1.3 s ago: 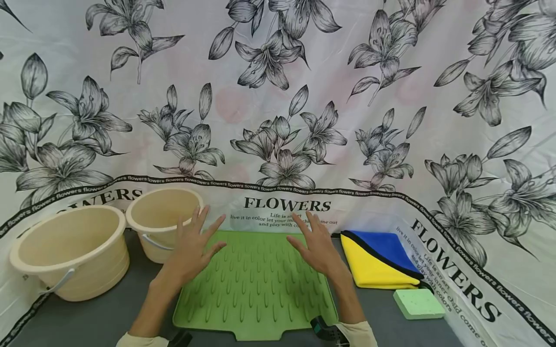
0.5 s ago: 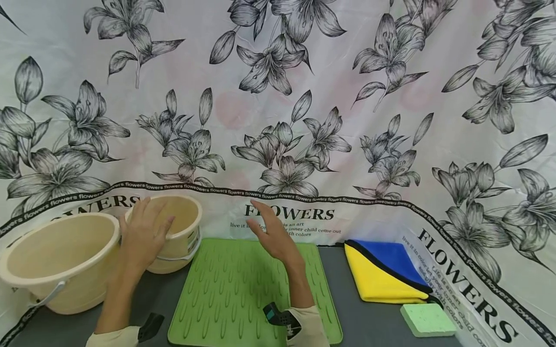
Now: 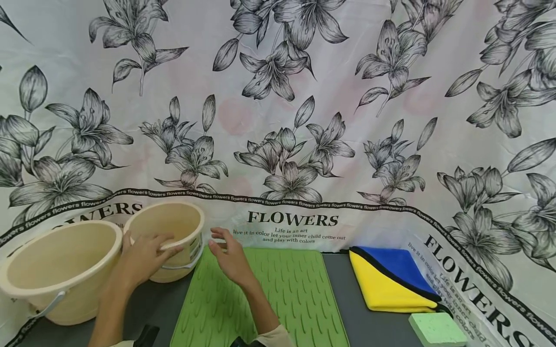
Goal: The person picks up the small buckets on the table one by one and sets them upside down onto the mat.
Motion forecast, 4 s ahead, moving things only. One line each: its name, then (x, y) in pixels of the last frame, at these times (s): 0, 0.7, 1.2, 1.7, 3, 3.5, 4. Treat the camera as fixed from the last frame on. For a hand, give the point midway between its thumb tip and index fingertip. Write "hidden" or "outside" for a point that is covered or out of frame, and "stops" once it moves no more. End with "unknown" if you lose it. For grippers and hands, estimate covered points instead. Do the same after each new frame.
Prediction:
small beige plastic bucket: (167, 239) (171, 242) (175, 240) (193, 240) (211, 236) (211, 263) (223, 238)
left hand: (185, 239) (175, 256) (176, 252) (196, 250) (218, 260) (224, 268) (200, 223)
right hand: (215, 233) (207, 244) (214, 237) (231, 230) (253, 223) (248, 229) (260, 220)

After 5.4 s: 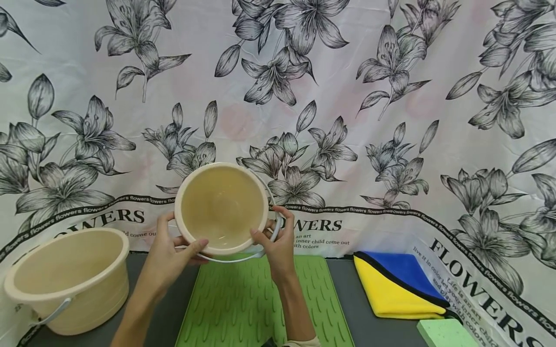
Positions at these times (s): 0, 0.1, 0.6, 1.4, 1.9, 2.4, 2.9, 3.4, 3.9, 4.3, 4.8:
small beige plastic bucket: (222, 209) (222, 207) (226, 211) (227, 223) (226, 224) (226, 214) (229, 207) (221, 217) (226, 240) (229, 262) (229, 277)
left hand: (201, 223) (200, 221) (198, 220) (198, 224) (195, 222) (195, 227) (188, 230) (196, 242) (197, 256) (202, 266) (204, 275)
right hand: (267, 218) (267, 217) (275, 213) (270, 224) (268, 234) (266, 234) (271, 232) (263, 241) (265, 272) (269, 283) (271, 292)

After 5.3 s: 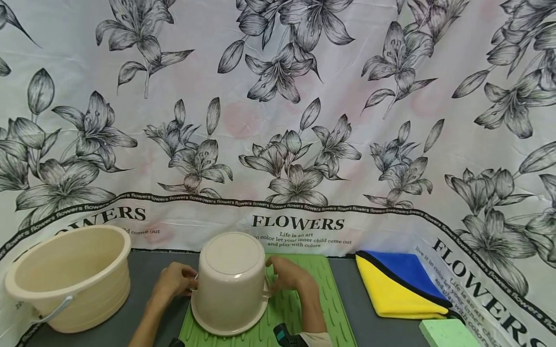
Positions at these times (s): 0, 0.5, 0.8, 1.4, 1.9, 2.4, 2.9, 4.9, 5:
larger beige plastic bucket: (73, 278) (73, 278) (73, 278) (73, 278) (73, 278) (73, 278) (80, 292) (124, 306) (123, 306)
left hand: (204, 277) (203, 280) (204, 280) (204, 279) (184, 254) unknown
right hand: (271, 280) (269, 294) (269, 297) (270, 296) (270, 295) (269, 295) (269, 296) (271, 289) (272, 285)

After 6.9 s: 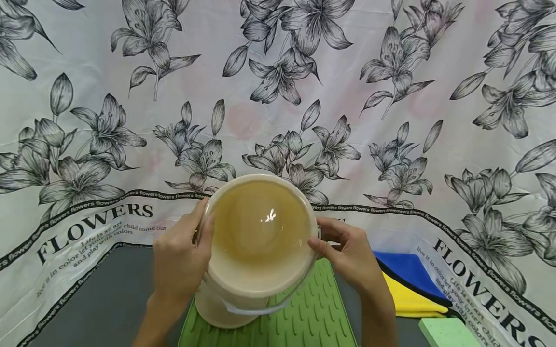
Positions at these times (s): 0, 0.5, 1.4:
larger beige plastic bucket: (259, 238) (286, 220) (318, 201)
left hand: (215, 206) (251, 211) (265, 223)
right hand: (309, 230) (334, 227) (367, 225)

